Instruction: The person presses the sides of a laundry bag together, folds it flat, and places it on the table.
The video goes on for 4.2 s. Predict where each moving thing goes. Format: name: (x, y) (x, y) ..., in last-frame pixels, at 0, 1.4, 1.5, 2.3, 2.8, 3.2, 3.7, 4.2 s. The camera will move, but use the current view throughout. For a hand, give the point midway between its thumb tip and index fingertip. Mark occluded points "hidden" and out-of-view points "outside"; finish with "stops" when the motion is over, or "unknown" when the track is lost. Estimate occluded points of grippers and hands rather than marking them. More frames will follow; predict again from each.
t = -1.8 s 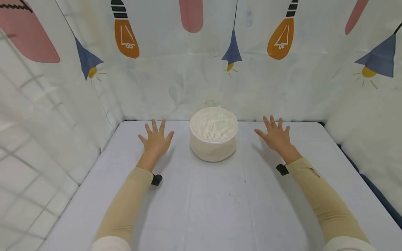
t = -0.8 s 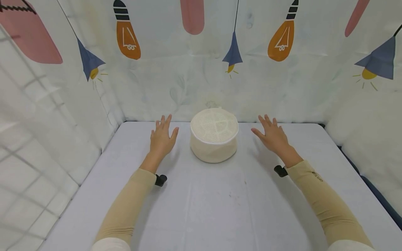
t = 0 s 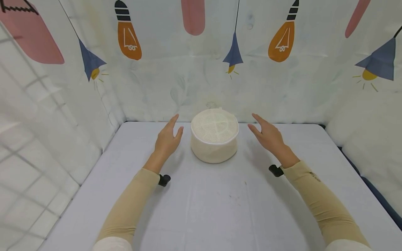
left hand: (173, 120) (180, 122) (180, 121) (185, 124) (187, 126) stops
right hand: (246, 120) (234, 124) (234, 124) (231, 124) (231, 125) (230, 125) stops

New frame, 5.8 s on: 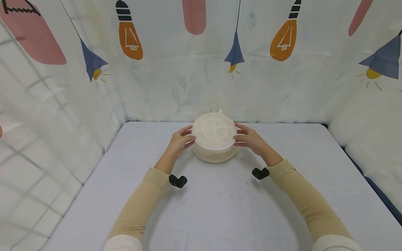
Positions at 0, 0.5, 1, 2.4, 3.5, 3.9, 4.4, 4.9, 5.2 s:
left hand: (188, 131) (188, 132) (188, 133) (188, 135) (188, 137) stops

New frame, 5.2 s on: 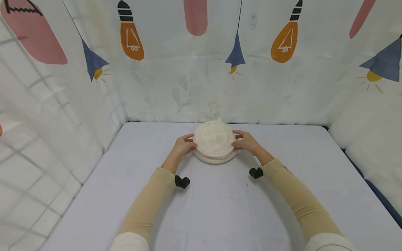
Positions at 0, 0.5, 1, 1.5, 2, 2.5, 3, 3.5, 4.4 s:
right hand: (227, 138) (227, 138) (227, 138) (225, 137) (225, 137) (225, 138) (225, 137) (222, 135) (217, 140)

